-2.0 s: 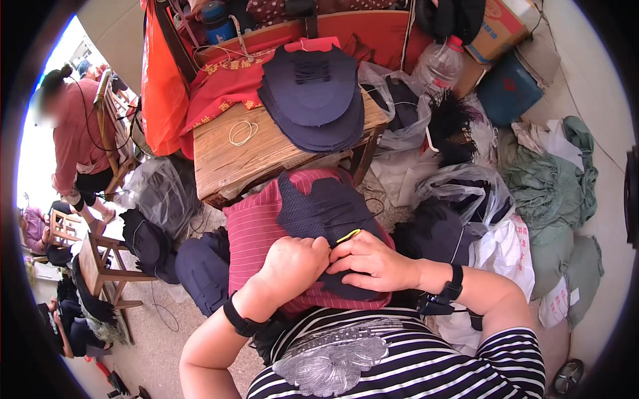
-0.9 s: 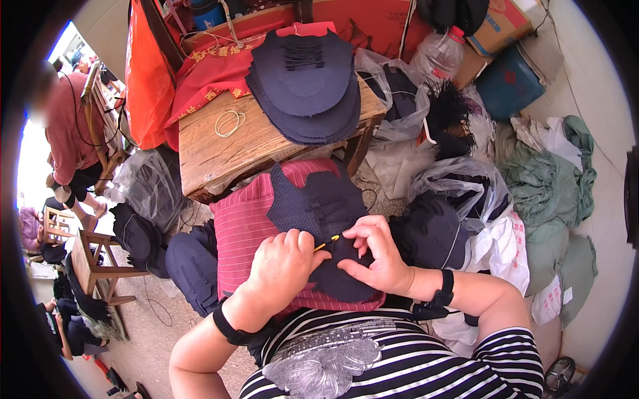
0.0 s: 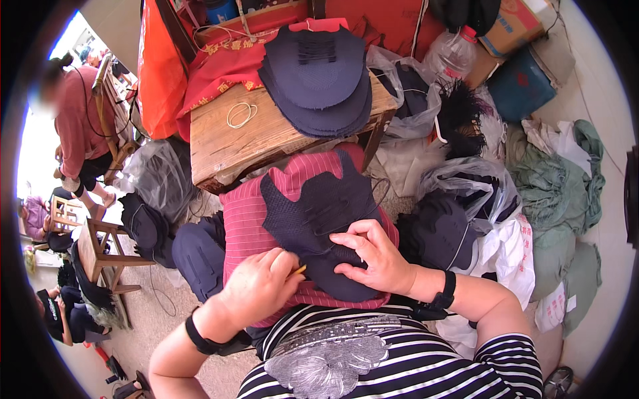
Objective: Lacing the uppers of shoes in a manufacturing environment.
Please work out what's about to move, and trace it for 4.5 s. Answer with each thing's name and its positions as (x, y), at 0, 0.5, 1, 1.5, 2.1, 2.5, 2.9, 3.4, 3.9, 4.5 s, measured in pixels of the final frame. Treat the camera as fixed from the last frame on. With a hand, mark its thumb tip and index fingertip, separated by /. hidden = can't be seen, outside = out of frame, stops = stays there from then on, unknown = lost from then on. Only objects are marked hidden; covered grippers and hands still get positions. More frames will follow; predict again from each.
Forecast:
navy knit shoe upper: (324, 227) (326, 224) (249, 242) (264, 236) (312, 222) (310, 220) (311, 222) (322, 225) (320, 223) (318, 229)
yellow lacing needle: (300, 270) hidden hidden hidden hidden hidden hidden hidden hidden (267, 269)
dark shoelace: (319, 247) (334, 232) (269, 246) (281, 237) (310, 220) (287, 234) (306, 223) (319, 219) stops
left hand: (302, 280)/(292, 274) (305, 269)/(304, 262) (215, 262)/(220, 257) (238, 252)/(245, 252) (269, 245)/(273, 236) (183, 247)/(187, 243) (208, 253)/(213, 245) (296, 242)/(299, 206) (294, 258)/(296, 226) (266, 249)/(285, 225)
right hand: (340, 270)/(334, 237) (362, 193)/(359, 193) (341, 200)/(344, 197) (306, 204)/(300, 194) (332, 218)/(322, 188) (334, 231)/(319, 213) (340, 234)/(334, 215) (342, 230)/(339, 219) (357, 250)/(340, 213) (340, 250)/(329, 233)

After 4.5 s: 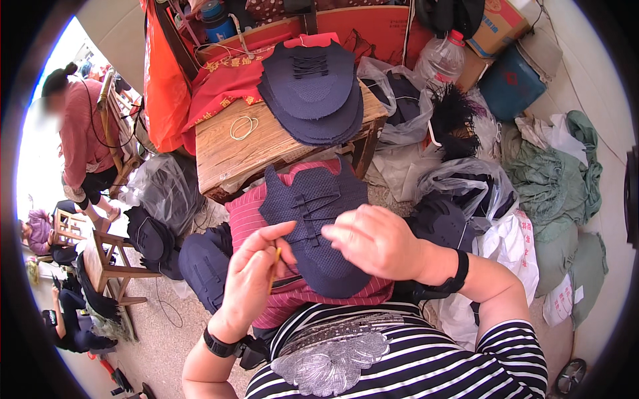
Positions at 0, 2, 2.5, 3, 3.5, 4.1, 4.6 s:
yellow lacing needle: (274, 267) (355, 203) (363, 224) (338, 229) (325, 236) (329, 239) (299, 233)
left hand: (272, 249)/(290, 226) (302, 254)/(308, 239) (321, 266)/(335, 245) (320, 270)/(338, 244) (326, 247)/(319, 233) (320, 254)/(308, 257) (292, 244)/(288, 249)
right hand: (341, 247)/(330, 231) (351, 221)/(341, 230) (384, 229)/(380, 223) (358, 232)/(359, 226) (347, 223)/(350, 226) (333, 216)/(349, 218) (351, 233)/(355, 232)

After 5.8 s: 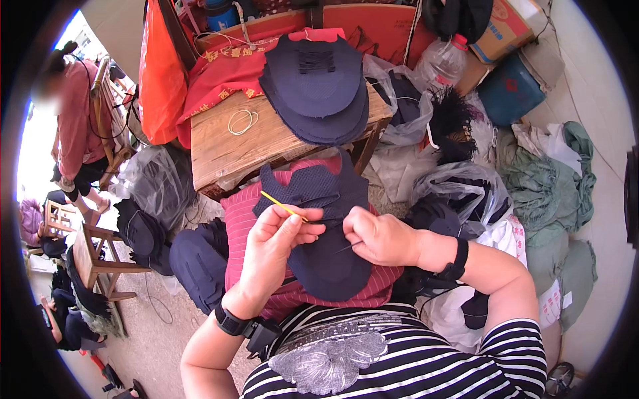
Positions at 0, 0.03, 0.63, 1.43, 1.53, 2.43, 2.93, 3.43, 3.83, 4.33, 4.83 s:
navy knit shoe upper: (323, 229) (323, 230) (320, 227) (320, 226) (319, 227) (330, 224) (335, 224) stops
yellow lacing needle: (284, 206) (282, 207) (210, 205) (272, 233) (282, 236) (316, 226) (317, 227) (334, 215) (335, 220) (331, 224) (357, 199)
dark shoelace: (329, 231) (328, 232) (309, 227) (320, 223) (320, 223) (327, 222) (331, 221) (330, 224) (333, 223) (334, 228) (338, 222)
left hand: (295, 215)/(303, 210) (294, 215)/(301, 211) (220, 218)/(225, 212) (258, 248)/(260, 238) (263, 250)/(265, 240) (299, 235)/(304, 229) (301, 241)/(295, 236) (314, 233)/(307, 226) (313, 240)/(303, 217) (319, 235)/(300, 211) (314, 239)/(300, 213)
right hand: (355, 246)/(351, 234) (352, 239)/(350, 225) (347, 244)/(347, 217) (358, 256)/(343, 222) (358, 256)/(341, 222) (341, 241)/(329, 213) (344, 226)/(344, 211) (341, 221)/(342, 211) (357, 218)/(362, 213) (343, 227)/(365, 215) (361, 215)/(347, 198)

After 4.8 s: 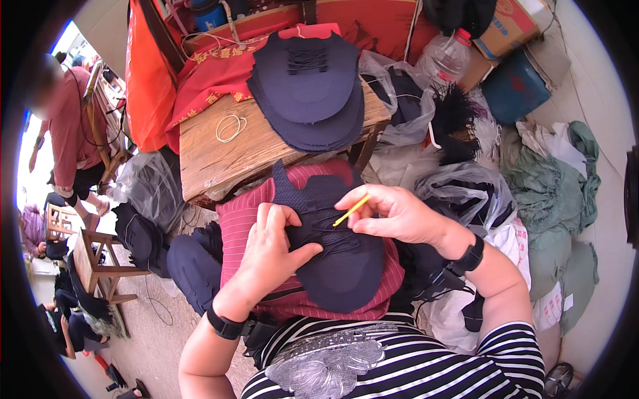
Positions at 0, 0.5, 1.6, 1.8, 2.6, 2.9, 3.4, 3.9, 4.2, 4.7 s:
navy knit shoe upper: (329, 237) (328, 239) (307, 231) (310, 228) (306, 228) (309, 231) (305, 234) stops
yellow lacing needle: (351, 210) (339, 200) (336, 192) (336, 201) (299, 214) (299, 211) (304, 223) (295, 246) (289, 231) (294, 226)
dark shoelace: (332, 233) (329, 230) (302, 205) (314, 209) (308, 214) (313, 226) (312, 230) (312, 236) (310, 231) (307, 219)
left hand: (307, 249)/(291, 223) (310, 254)/(296, 238) (312, 255)/(318, 224) (312, 261)/(319, 226) (311, 265)/(320, 231) (287, 225)/(283, 209) (298, 241)/(284, 242) (289, 267)/(274, 272) (281, 250)/(267, 254) (298, 232)/(288, 222)
right hand: (355, 228)/(341, 209) (342, 214)/(339, 209) (349, 211)/(345, 202) (358, 211)/(350, 205) (324, 208)/(328, 200) (323, 197)/(327, 199) (313, 192)/(322, 195) (312, 202)/(328, 197) (317, 201)/(327, 197) (315, 229)/(320, 204)

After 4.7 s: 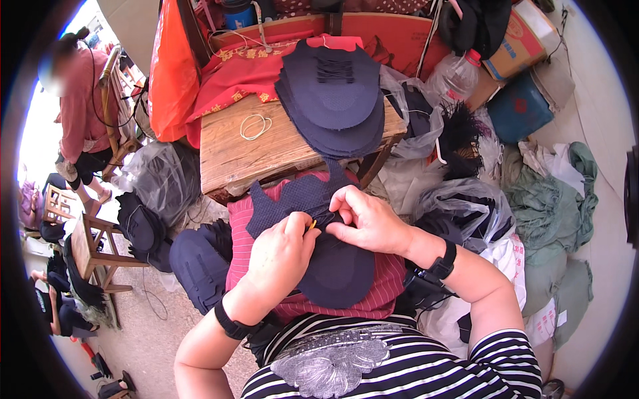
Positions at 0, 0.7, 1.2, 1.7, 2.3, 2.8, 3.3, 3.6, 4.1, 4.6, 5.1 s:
yellow lacing needle: (312, 226) hidden hidden hidden hidden hidden (296, 224) (302, 228) (294, 231) (298, 228) (308, 230)
dark shoelace: (323, 221) (328, 224) (329, 223) (327, 226) (325, 225) (317, 235) (322, 232) (322, 235) (319, 233) (326, 231) (336, 226)
left hand: (315, 232)/(307, 222) (316, 225)/(319, 221) (319, 219)/(313, 214) (315, 230)/(313, 228) (316, 233)/(309, 227) (304, 251)/(300, 246) (282, 232)/(286, 225) (287, 231)/(291, 227) (284, 234)/(283, 231) (287, 231)/(288, 226) (299, 234)/(297, 230)
right hand: (331, 231)/(337, 208) (328, 237)/(335, 208) (328, 237)/(336, 208) (327, 239)/(335, 210) (325, 237)/(337, 209) (324, 239)/(335, 211) (337, 225)/(341, 212) (339, 228)/(336, 217) (338, 228)/(339, 220) (342, 226)/(344, 217) (354, 227)/(356, 219)

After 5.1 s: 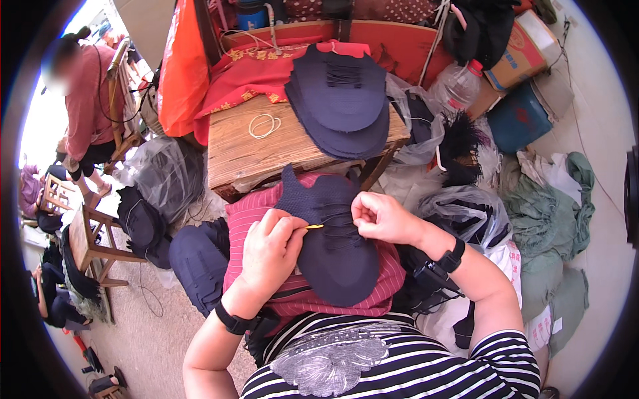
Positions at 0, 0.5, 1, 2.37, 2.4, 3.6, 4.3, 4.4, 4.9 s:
navy knit shoe upper: (332, 235) (344, 234) (341, 238) (343, 236) (343, 236) (335, 237) stops
dark shoelace: (339, 225) (344, 220) (332, 227) (336, 230) (336, 230) (331, 235) stops
left hand: (303, 232)/(303, 227) (305, 227)/(307, 220) (312, 223)/(303, 203) (324, 228)/(323, 217) (323, 227)/(323, 215) (302, 257)/(293, 255) (297, 257)/(287, 257) (295, 256)/(285, 254) (281, 250)/(278, 240)
right hand: (357, 227)/(359, 220) (353, 218)/(349, 208) (339, 222)/(334, 215) (336, 225)/(331, 218) (335, 225)/(332, 218) (340, 229)/(325, 210) stops

